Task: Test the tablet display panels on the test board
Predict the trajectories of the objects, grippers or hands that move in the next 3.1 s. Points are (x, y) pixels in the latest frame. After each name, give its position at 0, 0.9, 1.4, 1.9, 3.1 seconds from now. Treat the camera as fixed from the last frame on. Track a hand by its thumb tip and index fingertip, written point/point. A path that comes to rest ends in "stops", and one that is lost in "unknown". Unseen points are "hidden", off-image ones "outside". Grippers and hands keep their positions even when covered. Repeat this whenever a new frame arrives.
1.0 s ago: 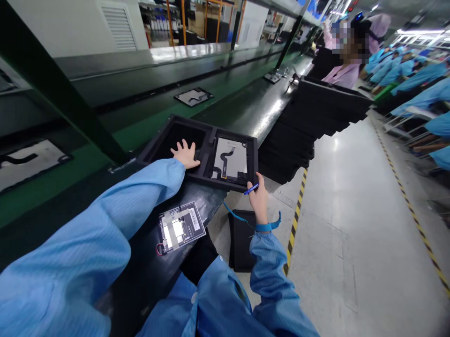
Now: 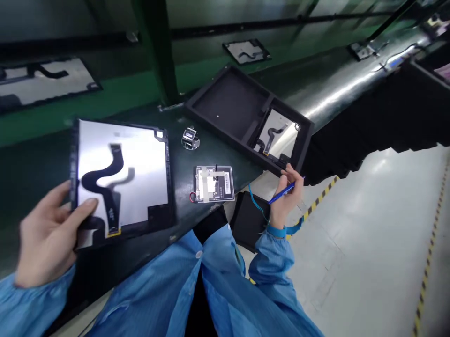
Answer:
blue pen: (284, 192) (184, 220) (193, 217) (165, 182) (216, 188)
tablet display panel with flex cable: (207, 95) (137, 184) (133, 184) (137, 182) (145, 175)
right hand: (287, 177)/(285, 173) (156, 209)/(167, 220) (163, 199)/(175, 208) (151, 180)/(149, 172) (192, 189)/(198, 187)

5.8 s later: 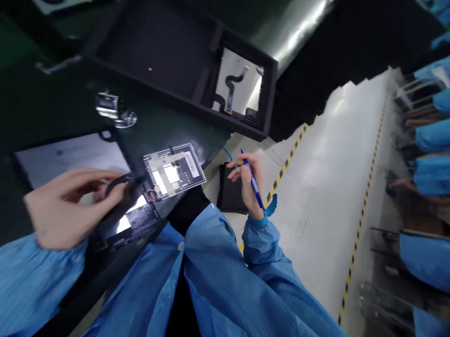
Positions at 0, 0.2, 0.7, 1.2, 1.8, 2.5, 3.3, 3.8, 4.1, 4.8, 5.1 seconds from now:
blue pen: (252, 181) (177, 168) (176, 169) (175, 168) (169, 159) (148, 183) (184, 164) (188, 166) (136, 189) (124, 191) (134, 139)
tablet display panel with flex cable: (84, 187) (77, 187) (73, 178) (74, 176) (71, 181) (32, 203) (76, 197) (88, 196) (84, 193) (75, 188) (107, 183)
small test circuit board: (174, 171) (167, 170) (168, 173) (165, 173) (158, 173) (131, 178) (155, 175) (170, 174) (158, 175) stops
left hand: (122, 188)/(122, 173) (130, 181)/(131, 174) (134, 182)/(141, 178) (133, 182)/(140, 178) (133, 180)/(134, 169) outside/(12, 216) outside/(59, 188) (9, 199)/(74, 198) unknown
right hand: (239, 164)/(231, 160) (163, 164)/(156, 156) (155, 161)/(148, 154) (155, 162)/(148, 155) (140, 162)/(141, 138) (123, 217)/(98, 150) (156, 153)/(146, 141) (175, 156)/(176, 165) (105, 192)/(120, 130) (82, 204)/(116, 129) (86, 127)/(95, 95)

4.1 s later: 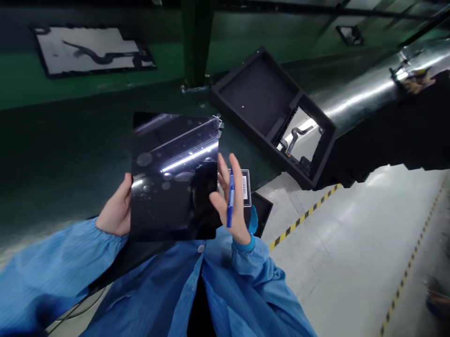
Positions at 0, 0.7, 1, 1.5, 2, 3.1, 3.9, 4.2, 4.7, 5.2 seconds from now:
blue pen: (231, 197) (218, 193) (243, 162) (242, 194) (258, 181) (223, 150) (228, 137) (219, 139) (204, 141) (289, 152)
tablet display panel with flex cable: (168, 178) (175, 174) (181, 175) (181, 176) (179, 179) (183, 189) (181, 202) (182, 201) (182, 201) (176, 184)
right hand: (213, 191)/(235, 153) (190, 191)/(229, 150) (224, 147)/(231, 128) (208, 186)/(213, 188) (208, 177)/(218, 188) (185, 177)/(189, 99) (207, 128)/(199, 102) (199, 134)/(191, 103) (188, 138)/(180, 109) (266, 122)/(257, 120)

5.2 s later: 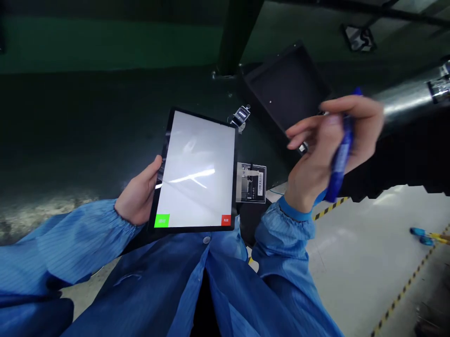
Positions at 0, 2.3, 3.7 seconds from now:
blue pen: (342, 150) (240, 179) (340, 191)
tablet display panel with flex cable: (196, 171) (175, 169) hidden
small test circuit board: (250, 183) (244, 185) (235, 190)
left hand: (164, 157)/(187, 164) (147, 153)/(158, 156) unknown
right hand: (319, 116)/(313, 112) (234, 178)/(236, 173) (341, 181)/(353, 181)

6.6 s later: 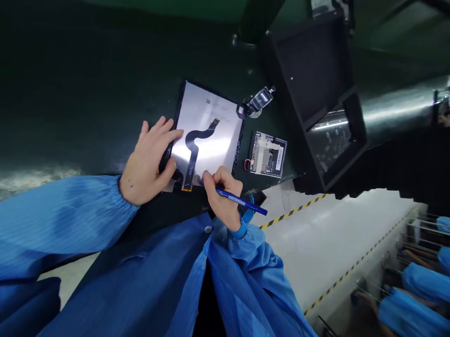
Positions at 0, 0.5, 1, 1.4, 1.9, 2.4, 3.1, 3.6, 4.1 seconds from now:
blue pen: (241, 201) (235, 201) (238, 132) (279, 166) (291, 189) (267, 164) (259, 180) (259, 180) (256, 177)
tablet display panel with flex cable: (206, 140) (206, 137) (206, 144) (216, 144) (228, 152) (214, 146) (209, 144) stops
small test circuit board: (267, 155) (267, 155) (267, 155) (267, 155) (267, 155) (263, 161) (257, 175) stops
left hand: (174, 159)/(186, 132) (172, 157)/(183, 131) (174, 155)/(181, 130) (234, 163)/(235, 160) (243, 176)/(254, 171) (244, 162)/(243, 154) (236, 169)/(235, 167) stops
right hand: (202, 173)/(215, 189) (204, 175)/(215, 192) (222, 121)/(222, 118) (244, 141)/(252, 145) (256, 184)/(264, 180) (258, 157)/(261, 145) (249, 172)/(251, 161) (249, 172)/(251, 161) (246, 170)/(250, 159)

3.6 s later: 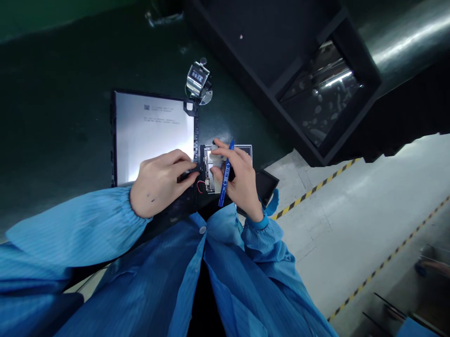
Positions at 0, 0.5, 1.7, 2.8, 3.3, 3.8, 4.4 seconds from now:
blue pen: (226, 173) (224, 171) (284, 195) (250, 170) (246, 170) (252, 177) (194, 182)
tablet display panel with flex cable: (155, 150) (156, 151) (199, 160) hidden hidden hidden (145, 160)
small test circuit board: (226, 168) (227, 169) (235, 172) (225, 166) (226, 165) (226, 166) (218, 165)
left hand: (196, 170)/(197, 168) (198, 168)/(199, 169) (131, 241)/(169, 225) unknown
right hand: (213, 167)/(211, 154) (209, 165)/(209, 152) (243, 187)/(258, 113) (242, 150)/(233, 154) (239, 150)/(233, 159) (234, 154)/(234, 151) (164, 179)/(212, 119)

